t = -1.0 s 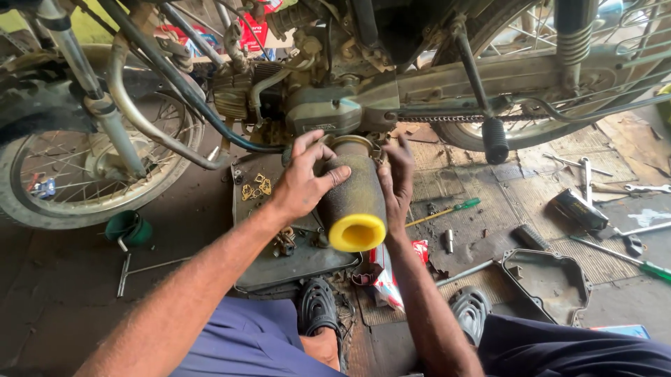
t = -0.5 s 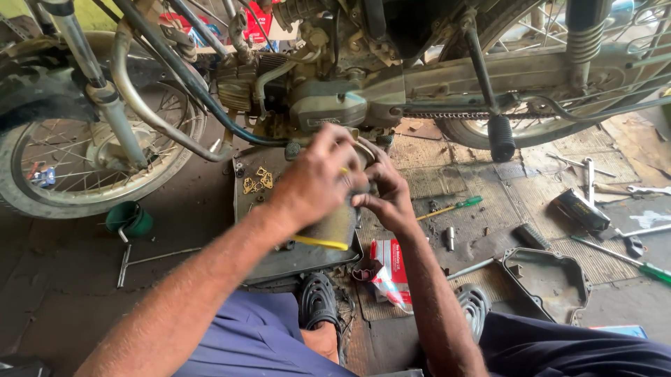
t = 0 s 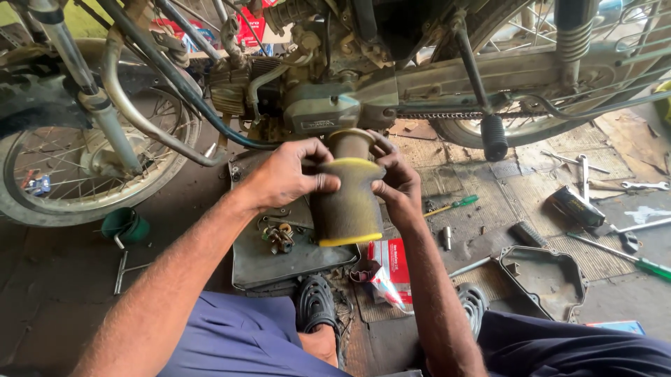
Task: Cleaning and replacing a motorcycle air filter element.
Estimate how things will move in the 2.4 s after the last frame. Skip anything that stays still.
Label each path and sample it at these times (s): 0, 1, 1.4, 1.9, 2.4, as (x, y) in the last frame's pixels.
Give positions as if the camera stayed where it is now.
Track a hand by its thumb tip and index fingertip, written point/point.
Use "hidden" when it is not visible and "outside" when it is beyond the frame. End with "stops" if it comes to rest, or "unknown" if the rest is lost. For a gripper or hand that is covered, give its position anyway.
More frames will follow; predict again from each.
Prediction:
yellow and grey foam air filter with metal core: (347, 196) (337, 195) (335, 197) (341, 199) (329, 201)
left hand: (337, 184)/(333, 166) (337, 181)/(324, 167) (337, 179)/(326, 164) (337, 167)/(324, 158) (332, 169)/(317, 156)
right hand: (371, 184)/(374, 168) (363, 183)/(362, 172) (359, 192)/(362, 178) (364, 175)/(371, 172) (358, 181)/(356, 156)

